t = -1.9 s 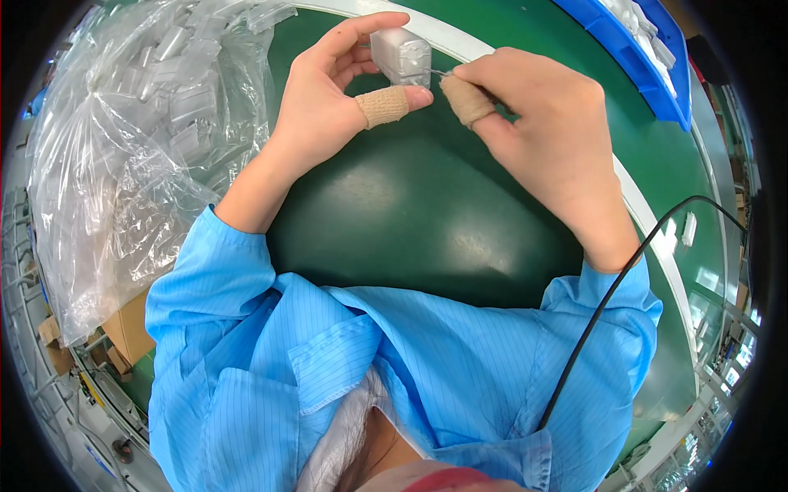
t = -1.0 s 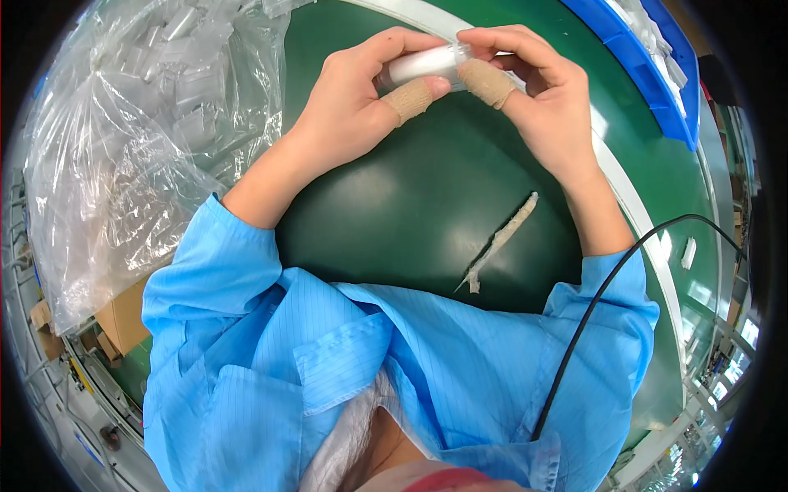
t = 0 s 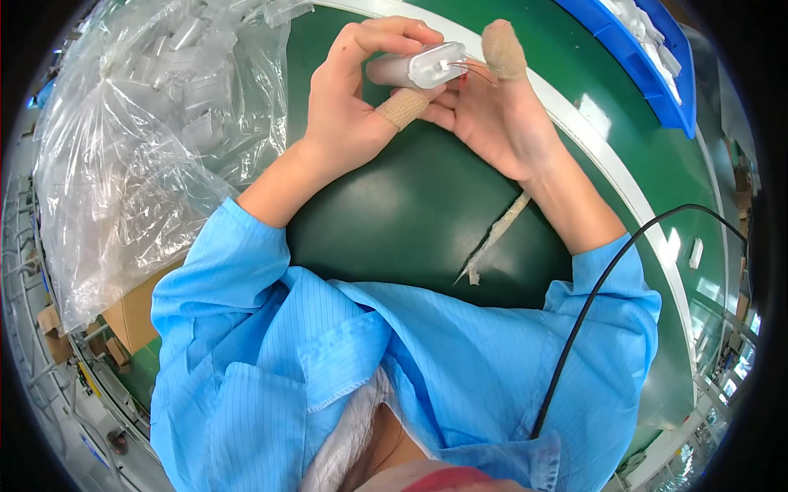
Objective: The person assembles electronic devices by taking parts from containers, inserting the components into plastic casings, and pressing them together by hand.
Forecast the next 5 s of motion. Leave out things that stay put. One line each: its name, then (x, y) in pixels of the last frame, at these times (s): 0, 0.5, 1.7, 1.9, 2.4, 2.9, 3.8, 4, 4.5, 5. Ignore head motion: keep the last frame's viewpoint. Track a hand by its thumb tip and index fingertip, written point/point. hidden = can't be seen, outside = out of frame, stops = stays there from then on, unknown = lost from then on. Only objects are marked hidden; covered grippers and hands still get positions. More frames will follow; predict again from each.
assembled white device in clear casing: (416, 68) (433, 87) (430, 94) (425, 86) (437, 83) (434, 94) (520, 26) (564, 57) stops
clear plastic casing: hidden hidden hidden hidden hidden hidden (279, 11) (297, 0) (346, 9) (392, 32)
left hand: (434, 97)/(416, 51) (444, 144)/(440, 40) (447, 149)/(428, 52) (448, 128)/(424, 43) (440, 124)/(427, 53) (444, 143)/(437, 63) (274, 27)/outside (317, 8)/outside (369, 25)/outside (415, 54)/(413, 24)
right hand: (486, 26)/(408, 50) (418, 134)/(423, 39) (433, 148)/(414, 47) (426, 143)/(414, 36) (430, 120)/(428, 39) (458, 127)/(430, 57) (536, 58)/outside (533, 30)/outside outside (435, 74)/(432, 48)

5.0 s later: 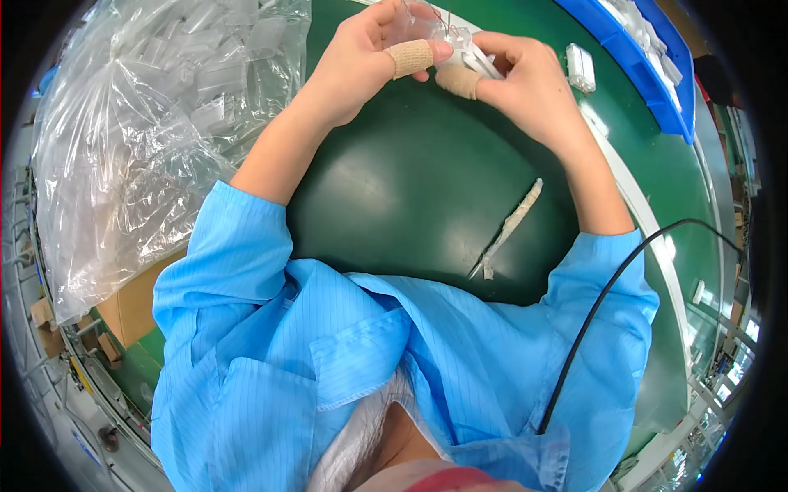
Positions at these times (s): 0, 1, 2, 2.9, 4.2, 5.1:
clear plastic casing: (416, 27) (410, 46) (400, 33) (426, 68) (407, 56) (420, 62)
white electronic component with wires: (474, 58) (468, 41) (472, 38) (486, 50) (452, 31) (448, 34)
left hand: (438, 50)/(436, 22) (438, 72)/(434, 35) (431, 59)/(422, 24) (461, 93)/(458, 51) (442, 71)/(446, 42) (436, 59)/(443, 28)
right hand: (455, 71)/(452, 46) (490, 31)/(460, 29) (491, 32)/(467, 24) (474, 63)/(483, 43) (467, 62)/(481, 1) (525, 32)/(505, 13)

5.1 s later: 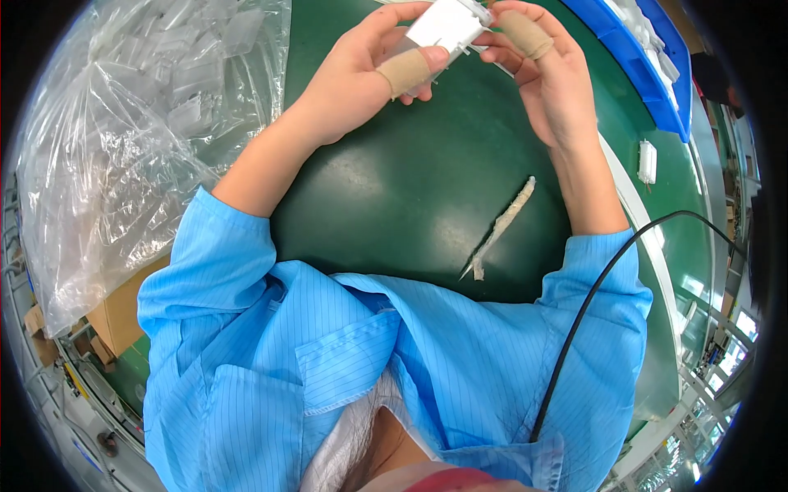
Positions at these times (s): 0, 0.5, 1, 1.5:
clear plastic casing: (416, 54) (447, 55) (436, 48) (453, 68)
white electronic component with wires: (448, 25) (475, 31) (434, 36) (454, 62)
left hand: (434, 51)/(442, 18) (435, 102)/(452, 14) (420, 130)/(465, 2) (466, 111)/(473, 42)
right hand: (533, 27)/(512, 6) (513, 18)/(490, 15) (477, 66)/outside (450, 101)/(437, 33)

